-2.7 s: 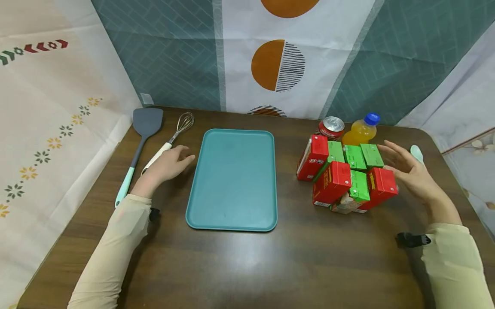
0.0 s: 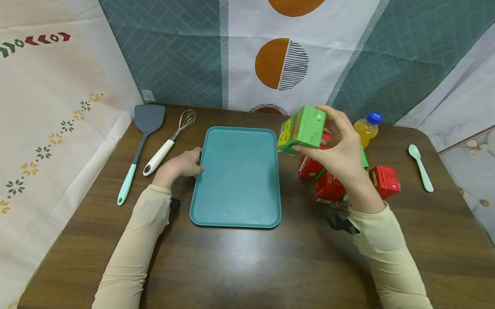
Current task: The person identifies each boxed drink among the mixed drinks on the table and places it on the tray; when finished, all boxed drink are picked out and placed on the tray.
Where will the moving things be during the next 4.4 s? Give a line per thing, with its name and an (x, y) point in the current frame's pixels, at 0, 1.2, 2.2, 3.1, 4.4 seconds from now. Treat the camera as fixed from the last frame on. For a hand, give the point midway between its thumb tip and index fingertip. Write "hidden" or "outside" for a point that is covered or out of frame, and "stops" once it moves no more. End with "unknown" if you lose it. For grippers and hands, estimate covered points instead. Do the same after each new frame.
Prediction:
light green drink carton: (302, 130) (217, 134) stops
red drink carton: (384, 182) (384, 182) (384, 182) (384, 182) (426, 147)
right hand: (304, 126) (213, 127) (259, 133) (388, 176) (436, 139)

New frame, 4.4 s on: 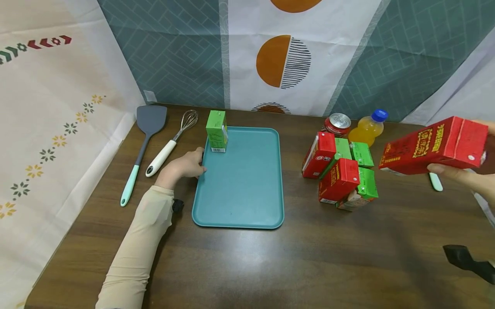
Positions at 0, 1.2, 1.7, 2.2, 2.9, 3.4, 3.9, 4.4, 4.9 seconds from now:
red drink carton: (433, 147) (249, 139) (239, 132) stops
right hand: (444, 138) (245, 129) (236, 119) (237, 117) (258, 156) (340, 176) (362, 182) (360, 183) (360, 188)

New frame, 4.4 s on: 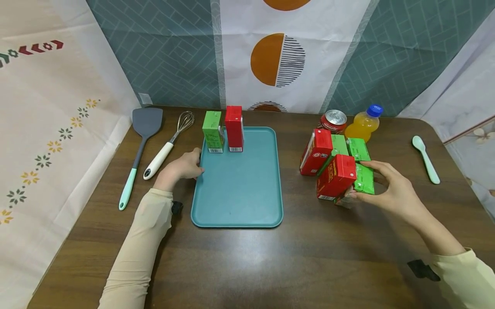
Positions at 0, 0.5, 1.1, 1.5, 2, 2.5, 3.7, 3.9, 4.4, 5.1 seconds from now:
green-topped juice carton: (360, 183) (359, 186) (360, 205) (322, 179) (277, 147) (266, 132) (258, 129) stops
right hand: (356, 179) (357, 184) (357, 206) (321, 180) (275, 137) (263, 121) (254, 122) (253, 124) (285, 121) (354, 137)

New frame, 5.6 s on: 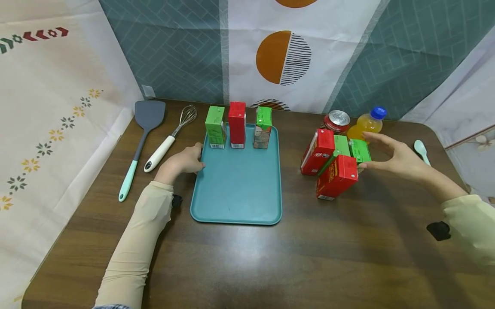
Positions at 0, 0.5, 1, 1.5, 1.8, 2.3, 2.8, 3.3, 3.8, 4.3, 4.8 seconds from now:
green-topped juice carton: (359, 153) (361, 155) (368, 158) (404, 149) (415, 139) (328, 153) (254, 155) (220, 163) (215, 159) stops
right hand: (361, 148) (355, 157) (364, 159) (406, 148) (415, 141) (330, 153) (254, 154) (219, 161) (214, 158) (211, 157) (231, 150)

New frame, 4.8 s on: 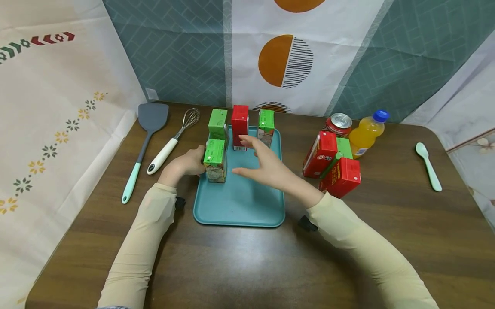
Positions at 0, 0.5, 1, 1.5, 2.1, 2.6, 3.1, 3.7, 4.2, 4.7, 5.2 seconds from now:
light green drink carton: (343, 150) (343, 150) (343, 150) (343, 150) (343, 150) (356, 145) (381, 125) (326, 132) (268, 159) (246, 163) (241, 161)
right hand: (234, 152) (298, 148) (345, 140) (347, 150) (342, 151) (362, 144) (394, 125) (337, 131) (271, 153) (246, 159) (241, 154)

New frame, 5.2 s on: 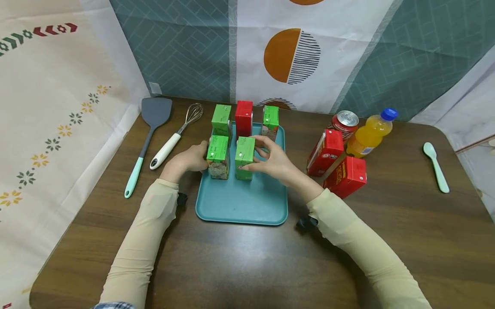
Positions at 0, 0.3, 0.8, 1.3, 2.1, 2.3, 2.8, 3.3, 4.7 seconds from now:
red drink carton: (346, 177) (346, 177) (346, 177) (346, 177) (358, 183) (359, 182) (358, 186) (337, 175) (277, 159)
right hand: (245, 151) (246, 149) (289, 160) (349, 165) (347, 171) (347, 173) (347, 180) (325, 169) (270, 149)

